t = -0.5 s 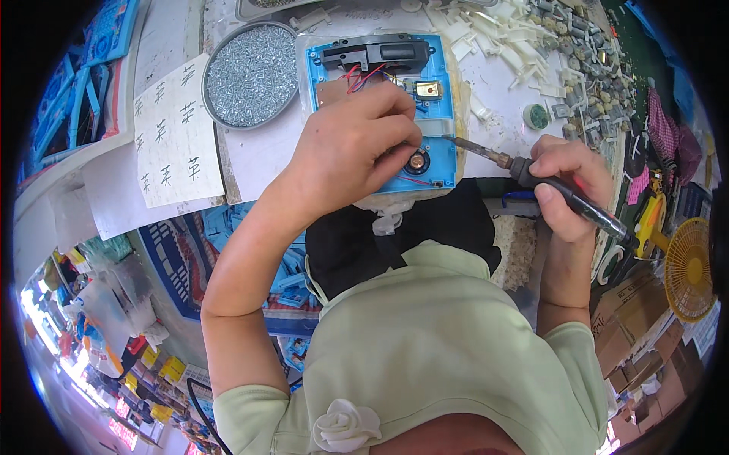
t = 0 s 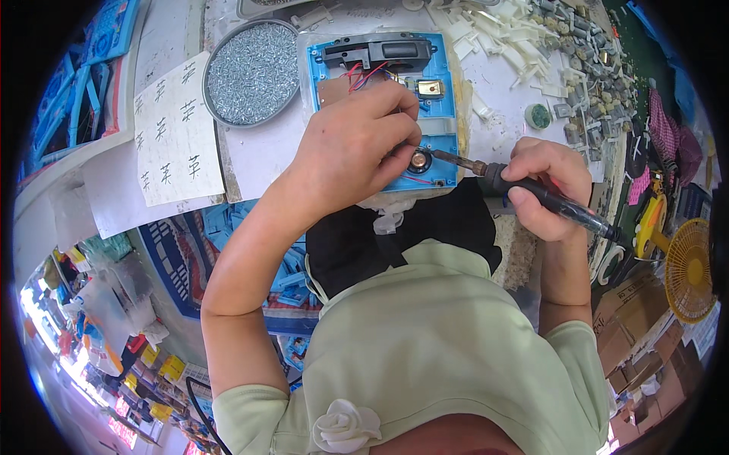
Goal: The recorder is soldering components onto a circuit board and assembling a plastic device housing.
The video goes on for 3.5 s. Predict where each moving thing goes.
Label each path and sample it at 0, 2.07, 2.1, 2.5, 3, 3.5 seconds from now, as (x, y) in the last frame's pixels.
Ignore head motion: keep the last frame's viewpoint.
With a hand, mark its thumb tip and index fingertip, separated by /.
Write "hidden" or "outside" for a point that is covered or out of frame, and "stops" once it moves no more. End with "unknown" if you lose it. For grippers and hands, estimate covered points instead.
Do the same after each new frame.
left hand: (401, 146)/(407, 140) (356, 106)/(353, 86) (358, 97)/(354, 75) (371, 83)/(340, 32) (386, 99)/(355, 35) (377, 94)/(371, 47)
right hand: (509, 194)/(509, 172) (439, 77)/(445, 63) (436, 71)/(442, 53) (417, 67)/(403, 33) (411, 71)/(415, 41) (452, 82)/(468, 79)

